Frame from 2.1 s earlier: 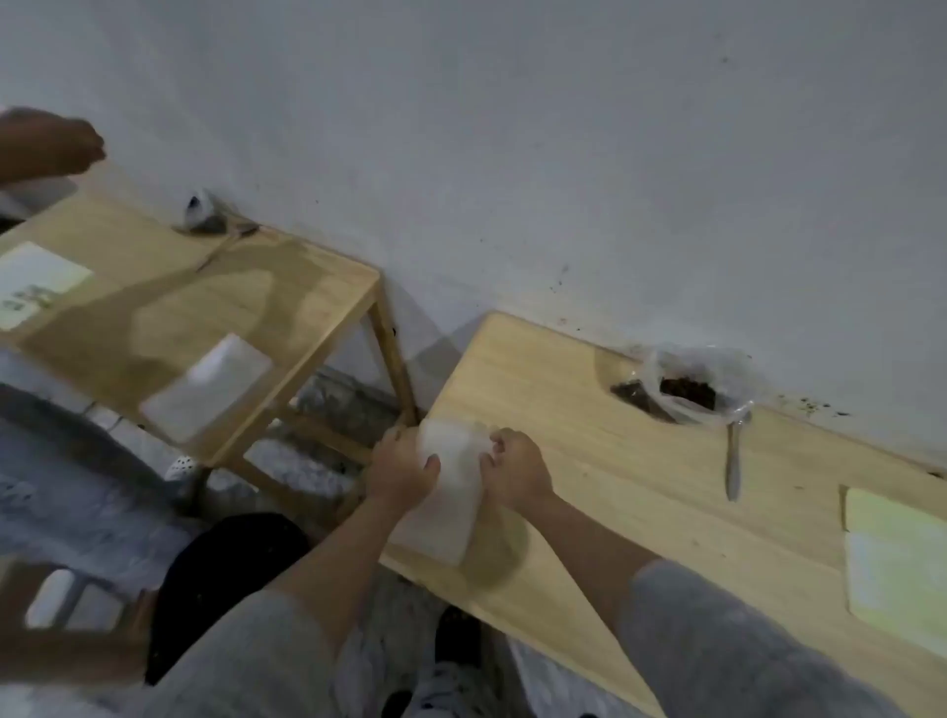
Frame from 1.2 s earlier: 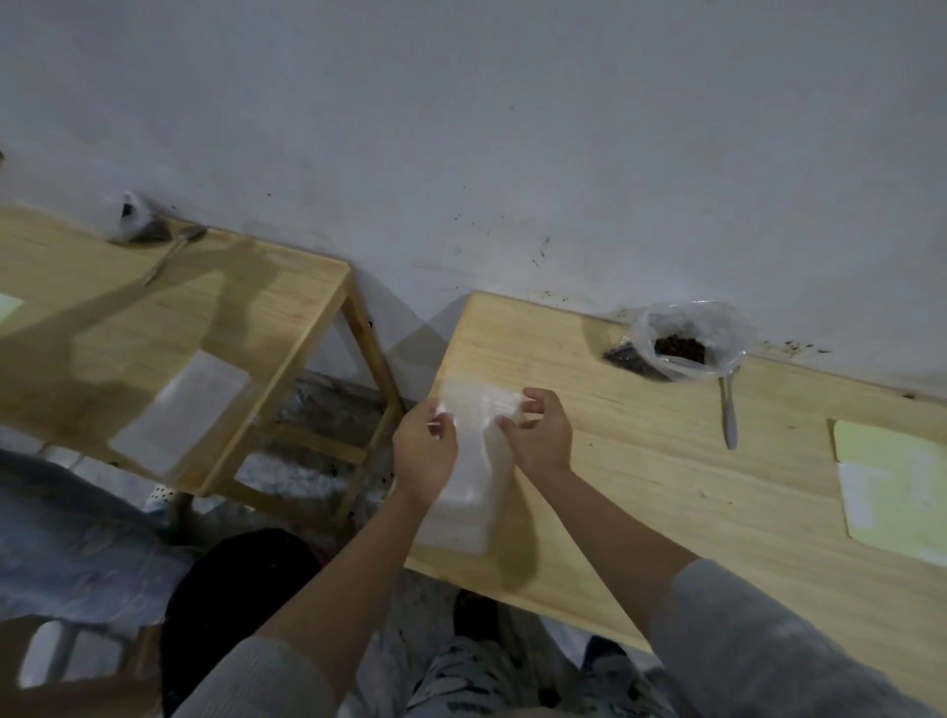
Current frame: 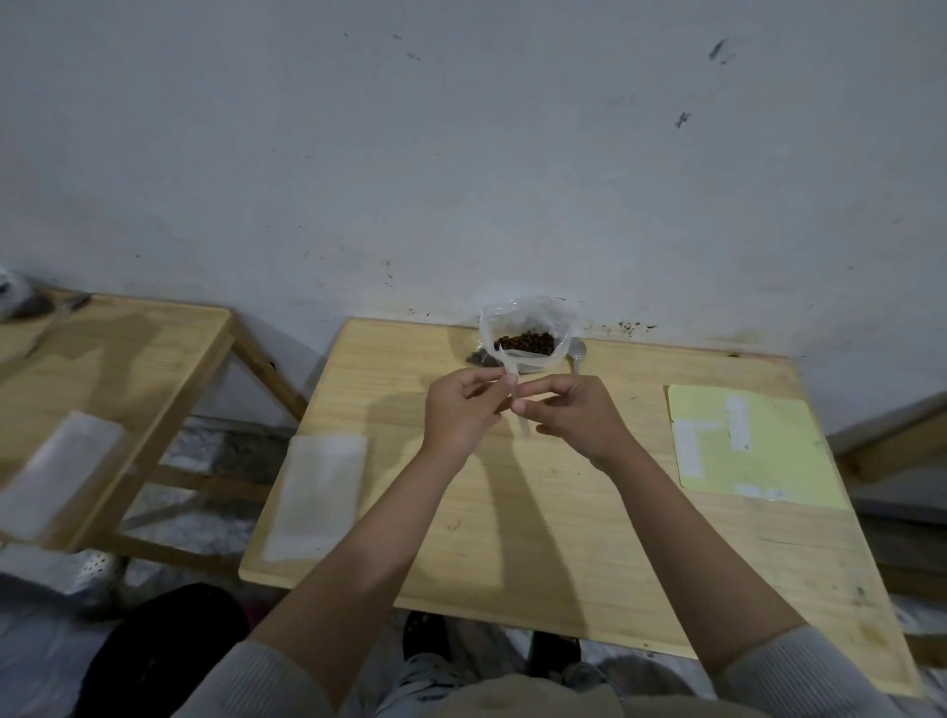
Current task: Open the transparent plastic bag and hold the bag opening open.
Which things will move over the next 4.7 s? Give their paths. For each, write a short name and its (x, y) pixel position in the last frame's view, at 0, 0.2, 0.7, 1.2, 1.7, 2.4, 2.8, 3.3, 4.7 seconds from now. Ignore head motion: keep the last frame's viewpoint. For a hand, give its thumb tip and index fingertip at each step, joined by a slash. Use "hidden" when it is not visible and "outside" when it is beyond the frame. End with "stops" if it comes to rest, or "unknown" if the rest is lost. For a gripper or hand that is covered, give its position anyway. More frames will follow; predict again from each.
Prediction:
small transparent zip bag: (513, 397) (516, 391) (510, 383) (495, 380) (488, 377) (471, 376) (468, 360) (464, 341) (456, 347)
left hand: (513, 375)/(509, 371) (514, 374)/(511, 371) (502, 374)/(506, 375) (488, 373)/(482, 368) (490, 344)/(477, 345) (459, 347)/(450, 352) (488, 331)/(472, 308) (508, 379)/(457, 280) (491, 376)/(448, 301)
right hand: (512, 403)/(513, 393) (514, 402)/(517, 388) (513, 388)/(513, 388) (500, 383)/(496, 380) (488, 370)/(490, 376) (511, 349)/(518, 355) (510, 331)/(493, 329) (492, 317)/(494, 333) (478, 345)/(485, 319)

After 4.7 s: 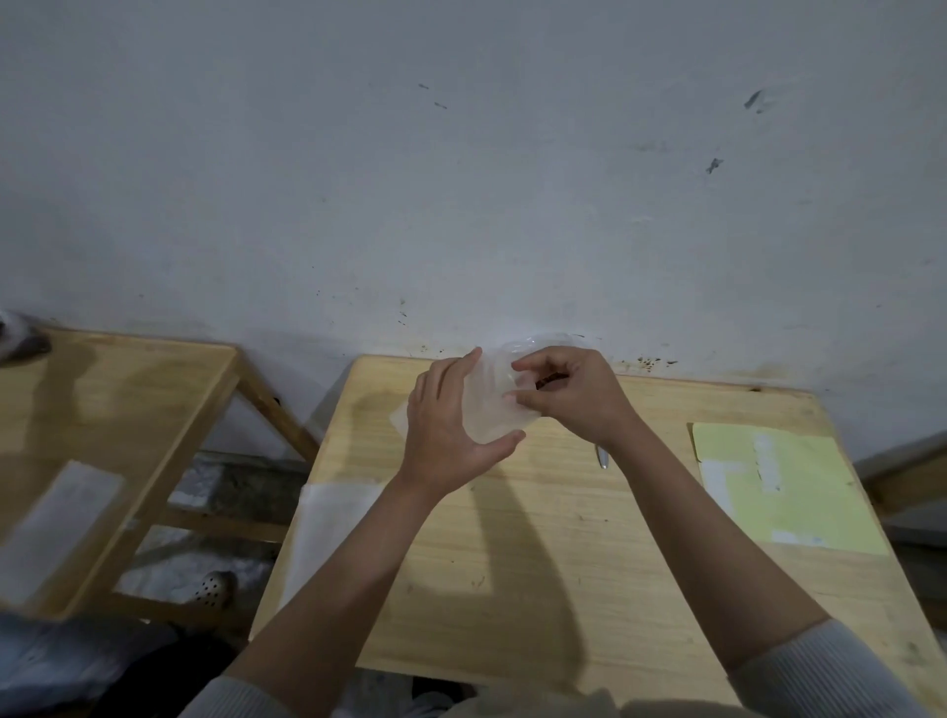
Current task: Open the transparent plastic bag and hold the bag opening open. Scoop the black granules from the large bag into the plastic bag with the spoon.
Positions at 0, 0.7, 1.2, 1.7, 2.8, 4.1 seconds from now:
small transparent zip bag: (485, 400) (476, 418) (501, 409) (488, 407) (497, 412) (498, 414)
metal spoon: (602, 452) (594, 412) (606, 399) (652, 333) (579, 371) (563, 382)
left hand: (523, 430)/(475, 351) (508, 442)/(473, 376) (531, 432)/(493, 373) (519, 430)/(482, 375) (527, 433)/(494, 377) (527, 430)/(496, 377)
right hand: (509, 398)/(514, 369) (604, 432)/(612, 432) (611, 429)/(610, 436) (679, 346)/(675, 344) (614, 382)/(605, 380) (580, 387)/(573, 397)

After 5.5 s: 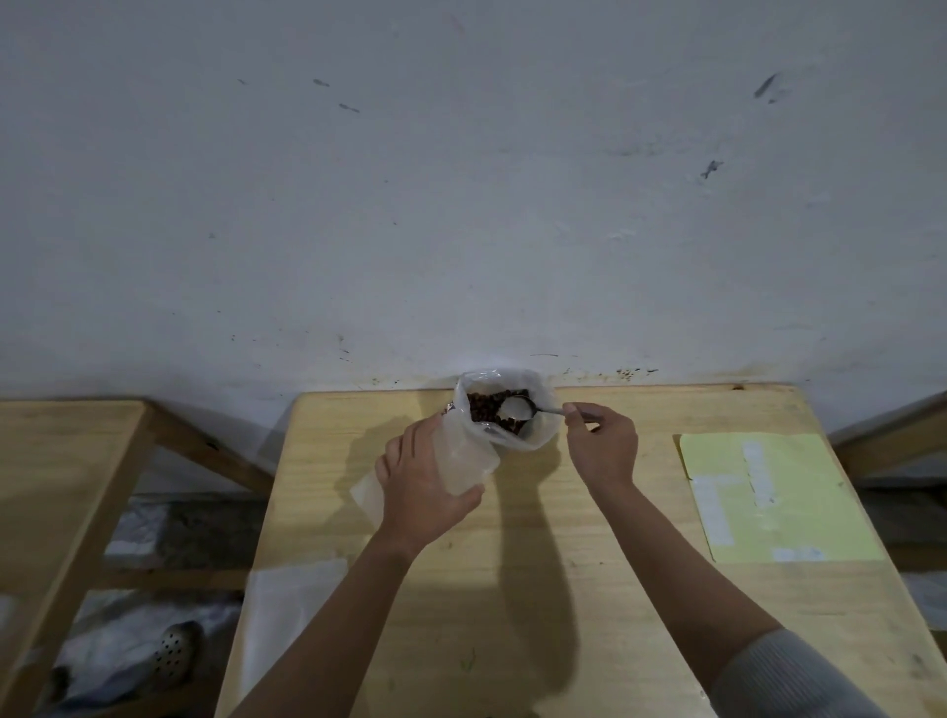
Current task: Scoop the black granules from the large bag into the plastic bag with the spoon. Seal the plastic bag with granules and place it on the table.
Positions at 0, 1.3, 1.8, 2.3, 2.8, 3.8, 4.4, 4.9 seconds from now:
small transparent zip bag: (451, 460) (464, 463) (441, 478) (426, 504) (434, 507) (438, 592) (493, 608) (575, 605)
metal spoon: (547, 412) (548, 419) (558, 423) (541, 429) (533, 434) stops
left hand: (485, 488)/(442, 414) (499, 485)/(455, 409) (480, 509)/(422, 429) (470, 532)/(401, 453) (477, 528)/(403, 448) (398, 504)/(400, 531) (452, 520)/(455, 549) (554, 537)/(554, 543)
right hand: (570, 404)/(568, 406) (583, 419)/(574, 420) (588, 429)/(579, 433) (549, 447)/(548, 442) (553, 464)/(572, 459) (494, 521)/(494, 536) (535, 528)/(542, 549) (595, 541)/(594, 542)

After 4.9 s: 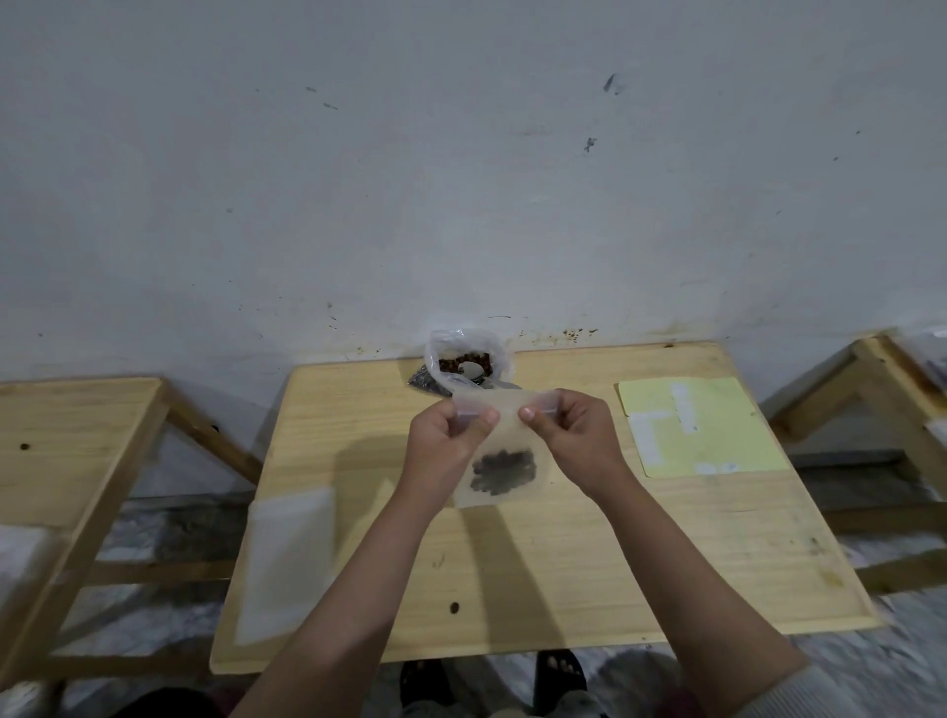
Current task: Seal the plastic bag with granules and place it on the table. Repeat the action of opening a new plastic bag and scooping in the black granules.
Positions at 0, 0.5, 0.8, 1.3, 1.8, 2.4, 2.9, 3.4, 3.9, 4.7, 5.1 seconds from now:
small transparent zip bag: (502, 447) (537, 444) (571, 454) (612, 518) (601, 532) (590, 533) (561, 533) stops
small transparent zip bag: (287, 564) (287, 564) (287, 564) (287, 564) (287, 564) (287, 564) (304, 563) (308, 557) (341, 491) (438, 413) (437, 419)
left hand: (490, 412)/(490, 416) (518, 414)/(519, 409) (541, 424)/(538, 427) (582, 515)/(572, 511) (589, 547)/(568, 506) (528, 512)/(514, 489) (270, 550)/(246, 535) (257, 547)/(247, 533) (284, 472)/(289, 443) (425, 390)/(427, 389) (424, 393)/(428, 393)
right hand: (517, 405)/(518, 409) (541, 413)/(543, 410) (573, 414)/(572, 419) (621, 454)/(614, 467) (605, 501)/(610, 476) (574, 485)/(572, 465) (330, 531)/(334, 527) (309, 515)/(328, 504) (347, 441)/(347, 427) (429, 408)/(432, 401) (437, 402)/(433, 400)

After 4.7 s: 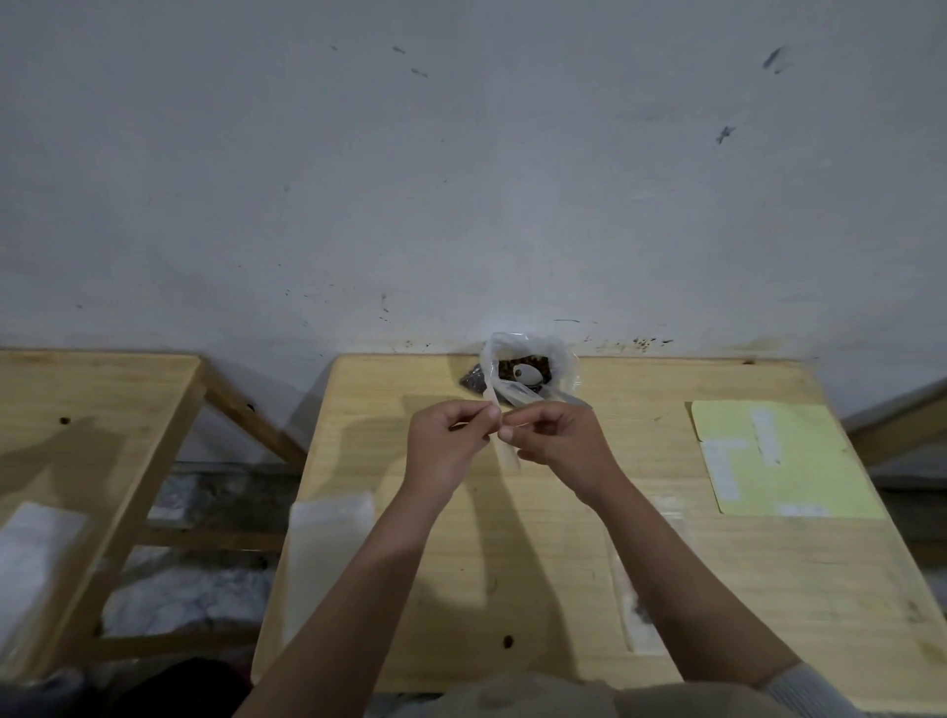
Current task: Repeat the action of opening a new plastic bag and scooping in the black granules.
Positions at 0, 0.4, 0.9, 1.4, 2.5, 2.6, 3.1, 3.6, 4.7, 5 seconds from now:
small transparent zip bag: (502, 431) (501, 437) (502, 424) (504, 421) (505, 417) (505, 416) (501, 427) (490, 417) (486, 397) (486, 402)
left hand: (496, 411)/(498, 410) (495, 414)/(501, 416) (493, 418)/(481, 416) (502, 409)/(497, 400) (558, 467)/(494, 355) (560, 467)/(496, 358) (541, 456)/(488, 368) (520, 450)/(468, 371) (510, 430)/(454, 362) (516, 445)/(438, 372)
right hand: (501, 433)/(504, 425) (509, 427)/(507, 426) (514, 423)/(503, 416) (509, 408)/(506, 403) (526, 407)/(519, 395) (526, 407)/(521, 403) (501, 426)/(511, 396) (521, 422)/(493, 389) (505, 396)/(517, 361) (505, 396)/(524, 365)

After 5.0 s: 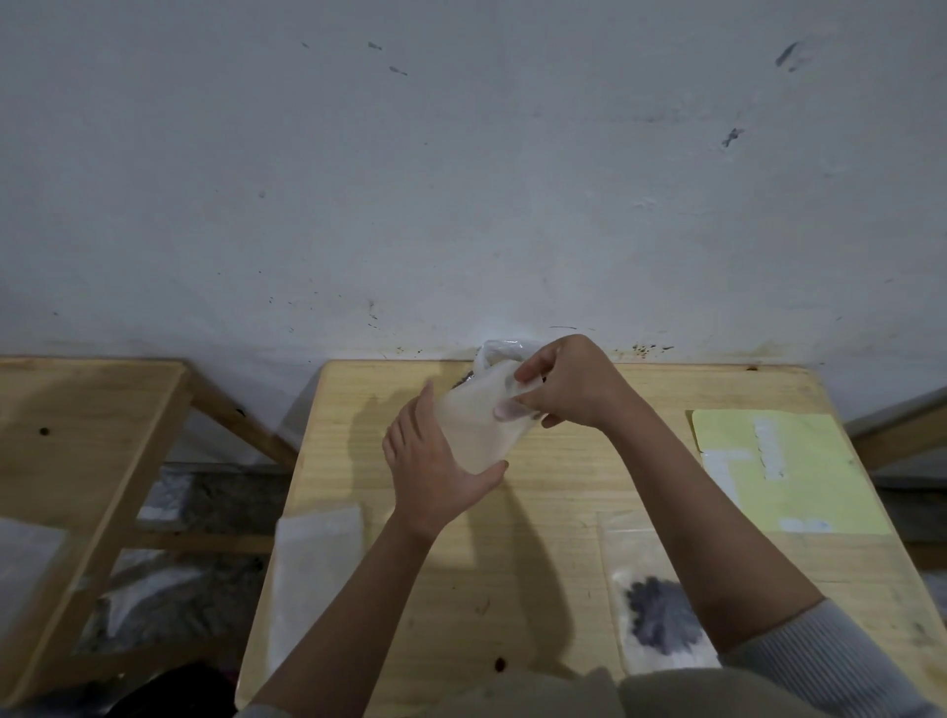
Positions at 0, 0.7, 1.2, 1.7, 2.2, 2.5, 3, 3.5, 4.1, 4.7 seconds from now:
small transparent zip bag: (476, 420) (485, 421) (491, 432) (499, 426) (503, 421) (499, 426) (497, 436) (492, 432) (486, 409) (476, 420)
metal spoon: hidden hidden (546, 393) (565, 369) (552, 386) (559, 385) (527, 389) (563, 382) (572, 383) (554, 383)
left hand: (508, 463)/(427, 386) (527, 443)/(472, 379) (525, 456)/(481, 400) (531, 453)/(493, 387) (528, 449)/(497, 390) (523, 452)/(492, 391) (523, 464)/(494, 403) (518, 456)/(485, 398) (520, 432)/(477, 376) (502, 441)/(469, 383)
right hand: (496, 417)/(517, 381) (491, 424)/(509, 395) (554, 409)/(573, 421) (585, 402)/(580, 395) (575, 394)/(573, 407) (598, 385)/(600, 399) (546, 399)/(546, 413) (596, 393)/(584, 398) (604, 385)/(595, 393) (577, 389)/(569, 400)

